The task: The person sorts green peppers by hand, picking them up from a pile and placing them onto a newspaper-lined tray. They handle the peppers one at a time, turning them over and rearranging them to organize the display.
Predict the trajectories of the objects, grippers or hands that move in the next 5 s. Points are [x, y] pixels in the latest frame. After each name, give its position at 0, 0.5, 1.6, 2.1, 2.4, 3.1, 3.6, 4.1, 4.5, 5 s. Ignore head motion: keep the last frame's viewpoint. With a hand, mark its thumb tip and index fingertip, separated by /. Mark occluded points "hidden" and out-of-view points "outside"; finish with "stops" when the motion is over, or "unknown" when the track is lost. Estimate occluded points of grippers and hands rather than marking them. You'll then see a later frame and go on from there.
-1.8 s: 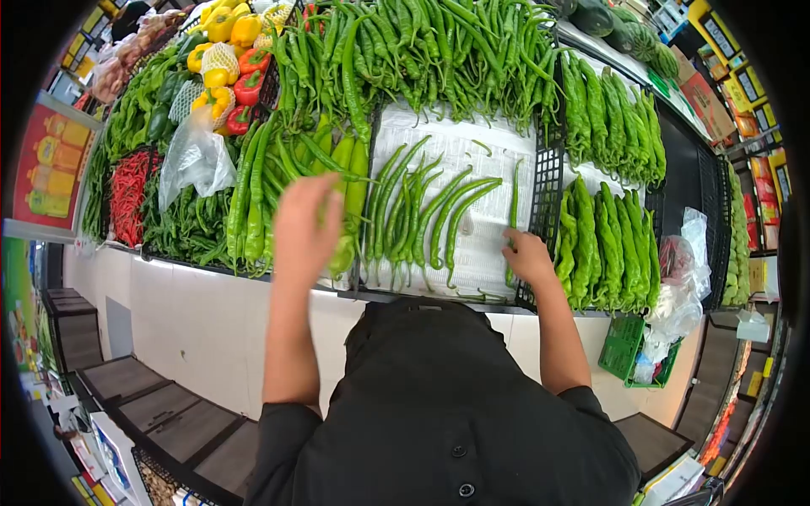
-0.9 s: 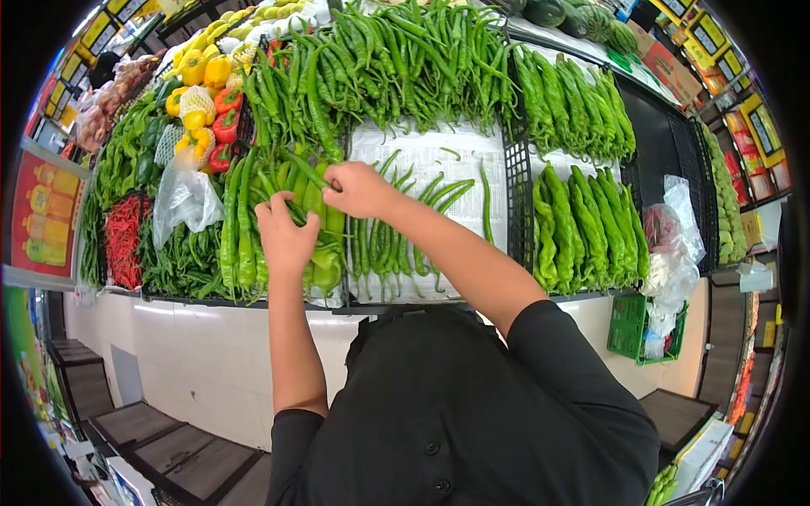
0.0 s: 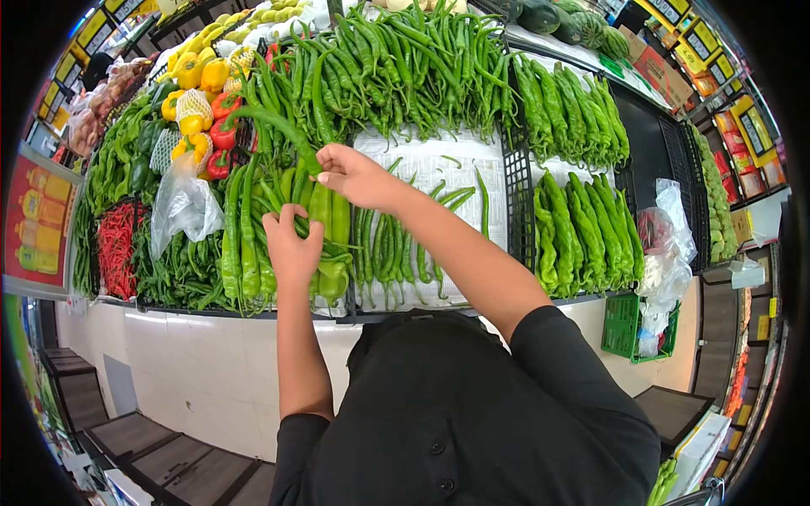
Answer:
hook-shaped green pepper: [281, 125] [504, 198] [515, 210] [483, 227] stops
thin straight green pepper: [483, 202] [483, 202] [483, 202] [483, 202] [497, 218] stops
left hand: [312, 224]/[300, 214] [308, 220]/[299, 214] [309, 220]/[300, 212] [309, 220]/[301, 213] [310, 219]/[302, 212] [395, 226]/[393, 198] [430, 274]/[444, 267] [431, 275]/[443, 270] [450, 277]/[467, 265] [469, 278]/[499, 271]
right hand: [316, 177]/[315, 168] [495, 244]/[501, 239] [500, 251]/[504, 239] [484, 275]/[483, 266] [473, 272]/[473, 263] [487, 281]/[499, 255] [494, 285]/[488, 265] [497, 281]/[490, 263] [497, 300]/[493, 278] [495, 313]/[496, 295]

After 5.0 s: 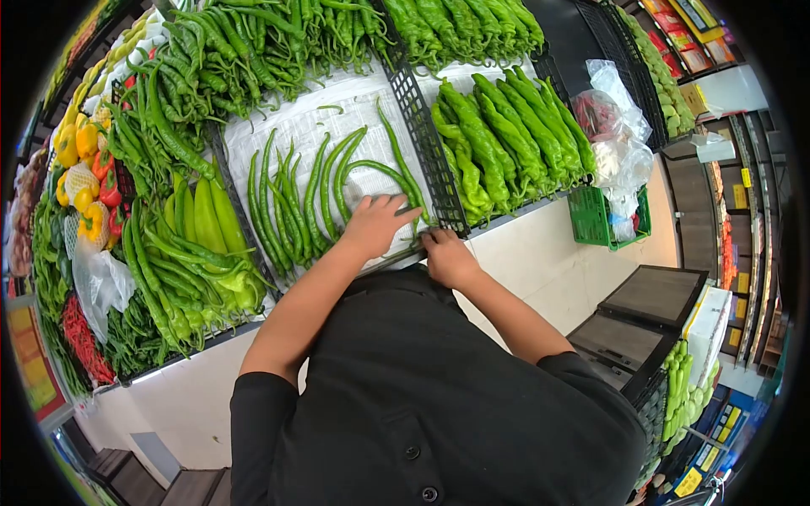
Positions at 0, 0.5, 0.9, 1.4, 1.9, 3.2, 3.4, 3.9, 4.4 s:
long wrinkled green pepper: hidden hidden hidden hidden [191, 259] [152, 191] [248, 140] [369, 174] [371, 178]
long curved green pepper: hidden hidden hidden hidden hidden [147, 250] [154, 253] [156, 256] [164, 255]
long tapered green pepper: hidden hidden hidden hidden hidden [127, 266] [132, 268] [145, 269] [150, 275]
left hand: [388, 228]/[418, 210] [389, 229]/[418, 210] [388, 230]/[419, 210] [389, 233]/[420, 212] [176, 271]/[164, 253] [161, 286]/[148, 286] [166, 301]/[157, 301] [172, 312]/[166, 314] [178, 316]/[172, 319]
right hand: [432, 254]/[427, 235] [427, 253]/[429, 228] [437, 255]/[433, 234] [438, 240]/[433, 210] [366, 230]/[351, 201] [211, 263]/[205, 250] [323, 195]/[313, 186] [395, 202]/[402, 198] [398, 200]/[403, 190]

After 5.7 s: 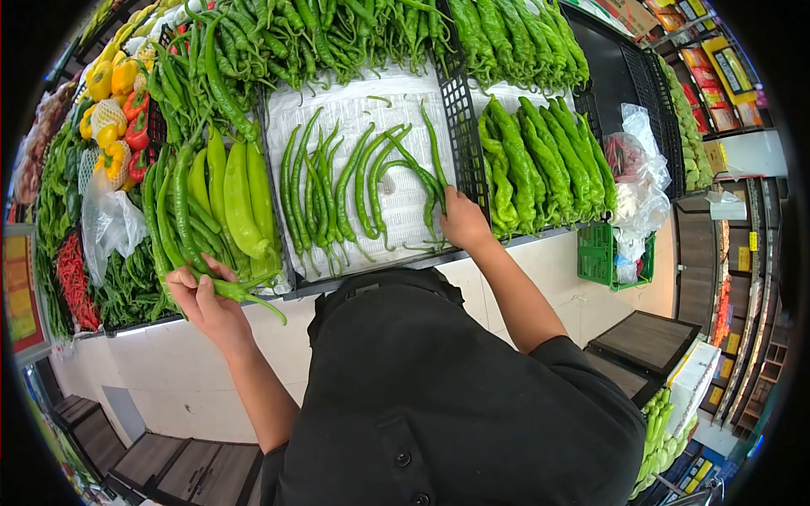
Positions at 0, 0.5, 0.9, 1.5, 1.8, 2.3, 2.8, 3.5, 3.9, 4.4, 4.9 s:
long curved green pepper: [181, 202] [182, 210] [183, 202] [359, 141] [369, 159] [427, 153] [427, 152] [407, 168] stops
long tapered green pepper: [166, 216] [193, 200] [206, 195] [320, 152] [335, 150] [256, 146] [312, 163] [361, 172] [360, 172] [328, 153] [388, 155]
left hand: [206, 277]/[192, 279] [214, 274]/[199, 275] [221, 269]/[206, 270] [352, 212]/[345, 195] [344, 215]/[343, 185] [293, 189]/[283, 177] [336, 209]/[327, 196] [369, 215]/[366, 200] [366, 215]/[363, 200] [357, 201]/[349, 184] [394, 210]/[395, 183]
right hand: [447, 211]/[451, 195] [446, 210]/[450, 193] [427, 191]/[419, 158] [352, 237]/[347, 216] [402, 176]/[401, 144] [433, 178]/[439, 178] [434, 185]/[434, 191] [416, 209]/[428, 207] [418, 209]/[428, 202] [400, 212]/[408, 206] [397, 227]/[404, 218]

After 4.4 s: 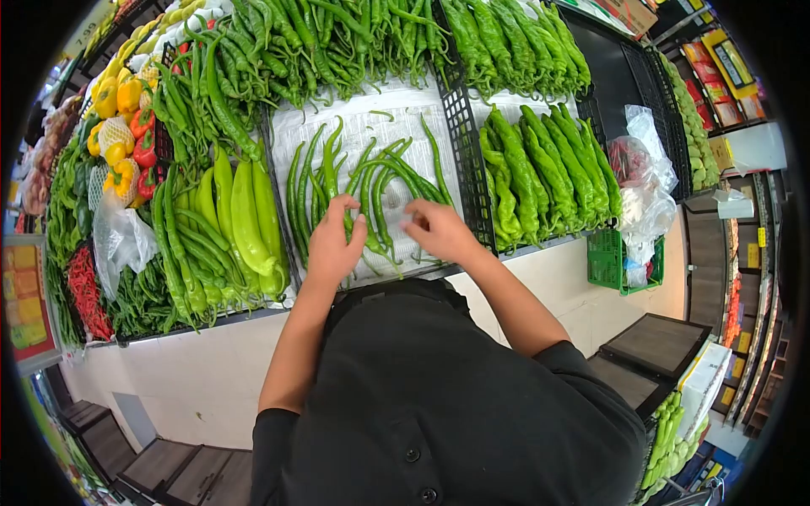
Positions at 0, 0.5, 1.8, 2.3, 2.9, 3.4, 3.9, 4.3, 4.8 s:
long tapered green pepper: [330, 172] [390, 171] [388, 183] [383, 199] stops
long green pepper with curved tip: [171, 221] [171, 221] [171, 221] [171, 221] [171, 221] [154, 201] [118, 187] [297, 153] [398, 173]
long pointed green pepper: [158, 230] [158, 230] [158, 230] [158, 230] [158, 230] [147, 212] [108, 206] [247, 154] [242, 165]
long green pepper with hooked tip: hidden hidden hidden [145, 271] [147, 237] [149, 220] [106, 205] [232, 157] [232, 175]
left hand: [360, 219]/[352, 202] [398, 226]/[398, 198] [383, 239]/[391, 217] [300, 212]/[300, 181] [175, 229]/[161, 233] [161, 229]/[145, 227] [154, 230]/[140, 207] [279, 199]/[272, 172] [268, 206]/[264, 187]
right hand: [403, 228]/[412, 221] [401, 242]/[408, 233] [402, 242]/[397, 215] [410, 234]/[412, 200] [391, 244]/[384, 203] [382, 241]/[368, 201] [334, 252]/[315, 219] [319, 254]/[330, 242] [408, 222]/[413, 216]

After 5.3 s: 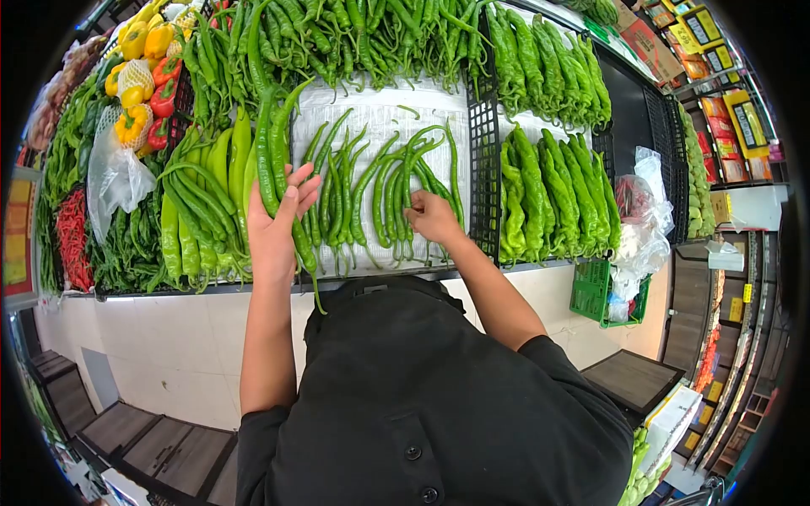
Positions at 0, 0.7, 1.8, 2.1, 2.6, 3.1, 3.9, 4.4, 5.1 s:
long pointed green pepper: [278, 137] [290, 143] [453, 165] [434, 164] [426, 167] [426, 168] [432, 170] [431, 180] [431, 180]
long green pepper with hooked tip: [263, 149] [277, 153] [296, 120] [298, 138] [315, 140] [319, 146] [324, 150] [418, 156] [489, 162]
left hand: [292, 185]/[287, 166] [301, 191]/[296, 172] [320, 157]/[324, 146] [319, 175]/[322, 164] [331, 180]/[334, 170] [331, 183]/[337, 174] [335, 184]/[341, 178] [418, 222]/[409, 193] [418, 249]/[420, 241]
right hand: [405, 213]/[410, 206] [411, 217]/[415, 201] [430, 212]/[444, 216] [415, 212]/[429, 215] [415, 213]/[429, 212] [415, 214]/[429, 213] [425, 209]/[436, 212] [401, 209]/[408, 193] [468, 199]/[474, 202]

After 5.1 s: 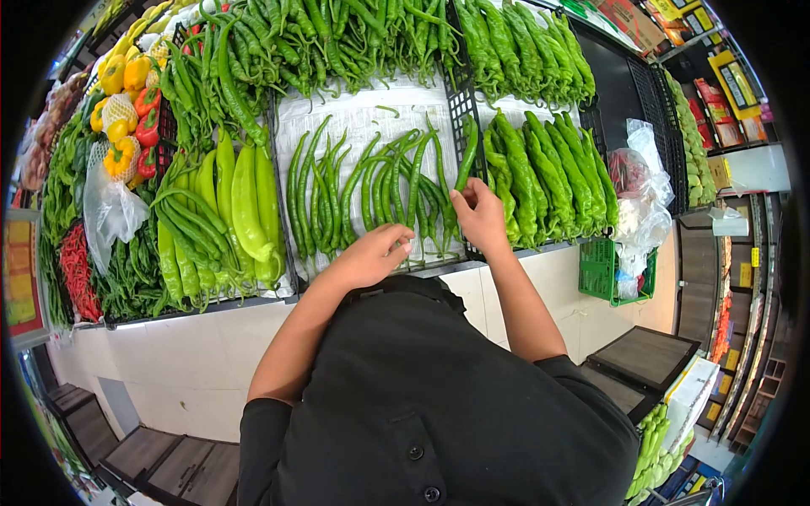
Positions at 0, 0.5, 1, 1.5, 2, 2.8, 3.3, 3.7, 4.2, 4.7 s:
long green pepper with hooked tip: [470, 152] [451, 130] [452, 149] [455, 151] [453, 157] [447, 152] stops
slender curled green pepper: [191, 196] [191, 196] [191, 196] [191, 196] [191, 196] [191, 196] [185, 194] [183, 185] [139, 179] [339, 194]
left hand: [408, 247]/[409, 239] [401, 253]/[403, 244] [403, 255]/[404, 247] [401, 257]/[401, 249] [400, 258]/[401, 250] [185, 225]/[179, 219] [190, 210]/[143, 206] [194, 212]/[191, 192] [165, 188]/[162, 183] [331, 186]/[330, 178]
right hand: [453, 191]/[460, 193] [444, 180]/[448, 178] [452, 185]/[443, 181] [448, 193]/[454, 176] [445, 214]/[459, 182] [442, 215]/[460, 178] [420, 227]/[425, 184] [411, 238]/[413, 195] [415, 240]/[416, 202] [348, 244]/[346, 221]

